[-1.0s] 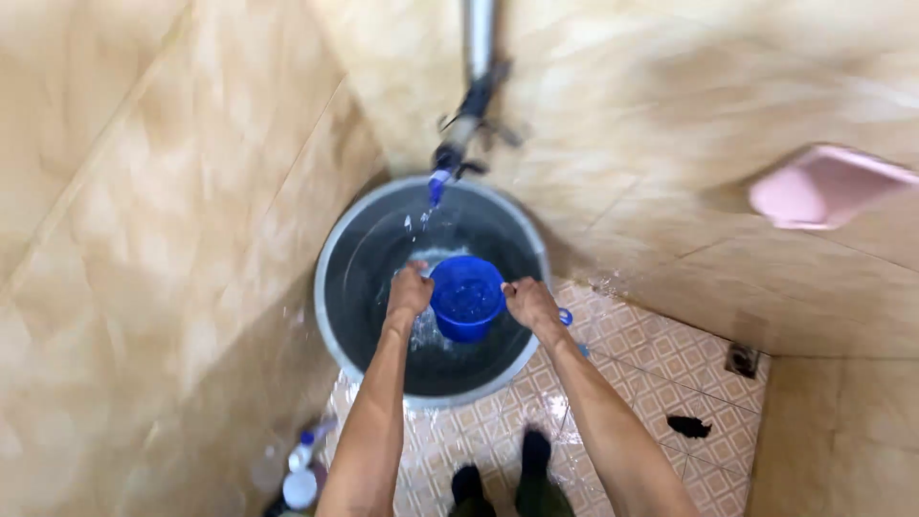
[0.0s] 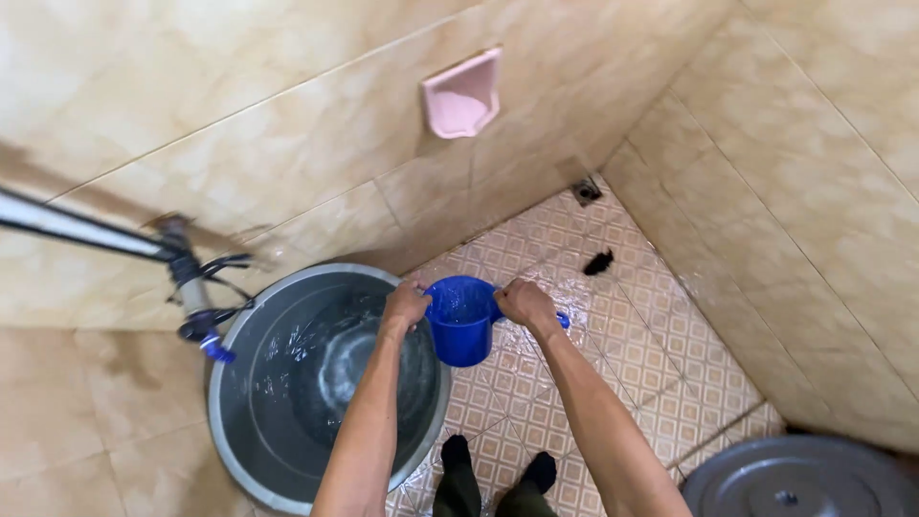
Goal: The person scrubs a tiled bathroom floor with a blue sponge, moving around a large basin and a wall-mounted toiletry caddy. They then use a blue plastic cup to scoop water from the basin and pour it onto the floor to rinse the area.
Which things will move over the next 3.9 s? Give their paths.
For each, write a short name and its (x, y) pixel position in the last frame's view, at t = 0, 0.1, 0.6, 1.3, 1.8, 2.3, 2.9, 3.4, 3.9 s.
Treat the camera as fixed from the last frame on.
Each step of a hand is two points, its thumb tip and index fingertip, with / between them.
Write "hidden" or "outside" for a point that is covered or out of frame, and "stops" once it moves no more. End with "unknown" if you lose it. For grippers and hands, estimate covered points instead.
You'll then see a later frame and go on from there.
blue plastic cup with handle: (461, 320) (479, 333) (594, 400) (740, 489) (696, 404) (503, 311) (322, 377) (335, 370) (335, 370)
left hand: (431, 297)/(429, 289) (452, 301)/(447, 295) (586, 355)/(585, 351) (765, 435)/(741, 436) (690, 338)/(679, 349) (465, 281)/(468, 275) (286, 403)/(291, 391) (285, 361)/(293, 373) (428, 285)/(409, 249)
right hand: (499, 292)/(508, 301) (520, 309)/(527, 318) (651, 400)/(645, 416) outside (751, 419)/(746, 442) (544, 287)/(551, 305) (362, 356)/(354, 348) (357, 318)/(368, 319) (539, 241)/(550, 220)

